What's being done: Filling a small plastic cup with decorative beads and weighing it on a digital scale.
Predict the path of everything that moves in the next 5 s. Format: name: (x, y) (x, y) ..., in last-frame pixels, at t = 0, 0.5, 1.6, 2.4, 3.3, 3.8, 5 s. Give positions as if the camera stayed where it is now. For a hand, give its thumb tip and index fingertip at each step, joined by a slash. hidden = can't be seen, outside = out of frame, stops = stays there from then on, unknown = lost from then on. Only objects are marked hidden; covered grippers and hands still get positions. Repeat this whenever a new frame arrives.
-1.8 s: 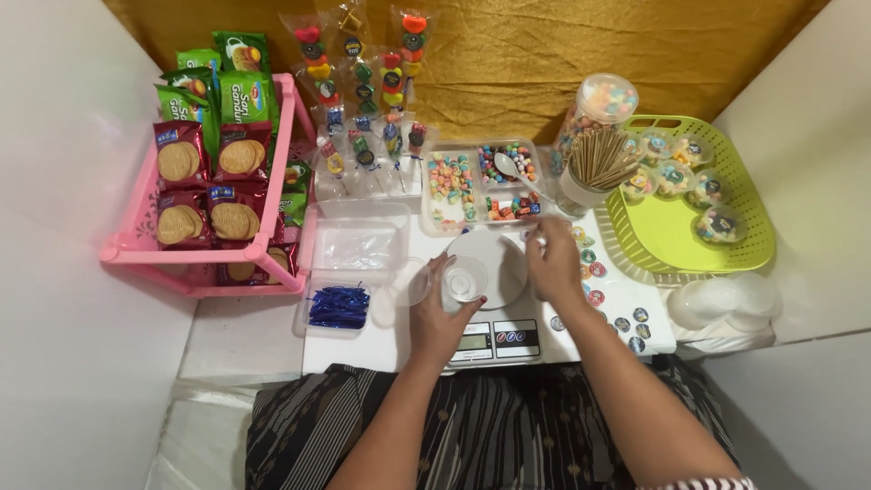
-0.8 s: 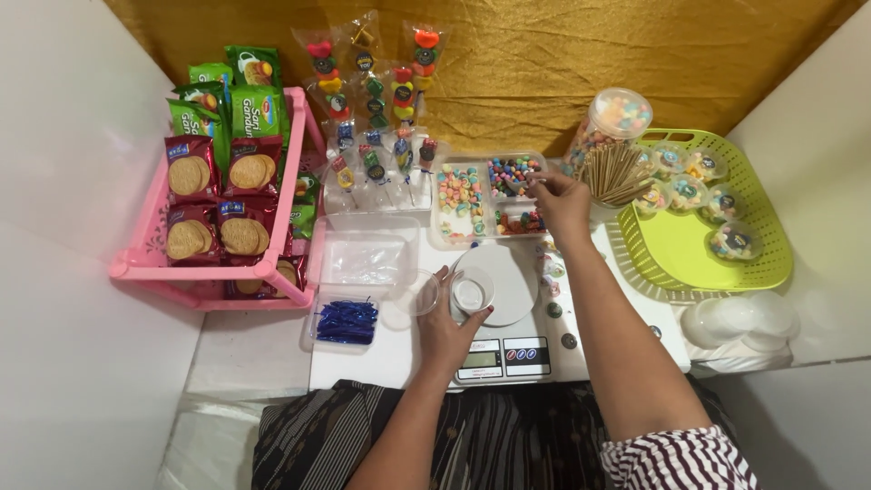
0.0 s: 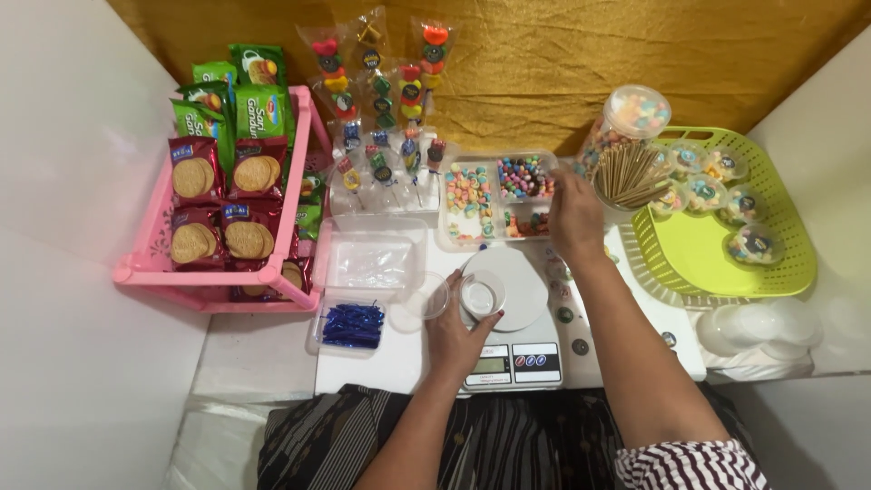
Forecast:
small plastic spoon: (548, 177) (546, 187) (555, 191) (557, 189) (512, 296) (508, 300) (507, 314)
right hand: (557, 188)/(550, 175) (556, 201)/(551, 184) (576, 200)/(569, 186) (590, 202)/(579, 186) (544, 292)/(522, 291) (539, 298)/(515, 294) (528, 323)/(515, 327)

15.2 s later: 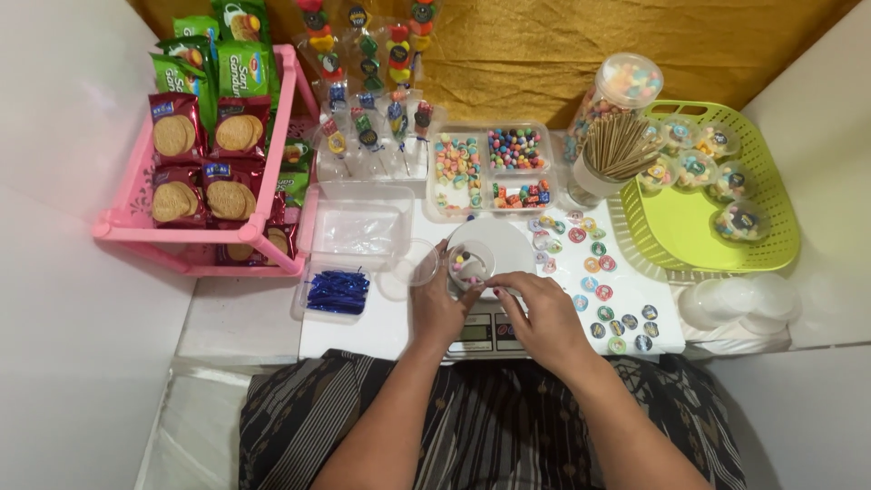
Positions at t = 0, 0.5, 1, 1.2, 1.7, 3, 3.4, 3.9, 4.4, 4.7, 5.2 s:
small plastic spoon: (480, 282) (487, 274) (487, 268) (485, 274) (488, 271) (539, 210) (522, 136) (524, 144) (536, 151) (540, 151) (547, 165)
right hand: (503, 291)/(491, 282) (505, 283)/(500, 275) (510, 279)/(500, 267) (503, 282)/(492, 269) (512, 283)/(498, 271) (579, 222)/(557, 211) (538, 140)/(531, 132) (534, 145)/(523, 142) (557, 154)/(546, 147) (562, 157)/(553, 148) (578, 178)/(567, 162)

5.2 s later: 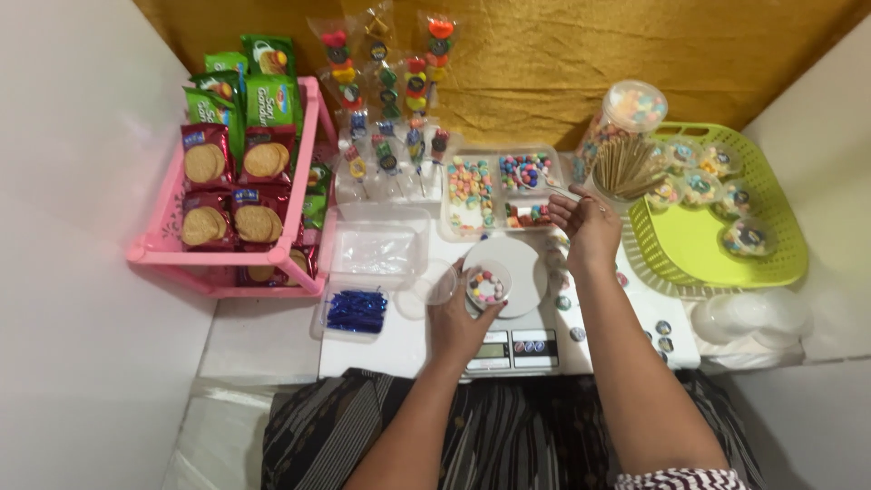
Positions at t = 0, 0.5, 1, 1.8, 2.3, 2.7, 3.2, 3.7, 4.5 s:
small plastic spoon: (555, 189) (523, 279) (505, 301) (503, 302) (498, 304) (502, 304) (497, 303) (505, 293) (504, 295)
right hand: (586, 201)/(574, 186) (558, 289)/(537, 275) (540, 292)/(525, 285) (524, 307)/(513, 307) (514, 308)/(502, 305) (523, 308)/(512, 306) (522, 310)/(507, 308) (532, 301)/(515, 299) (528, 300)/(512, 296)

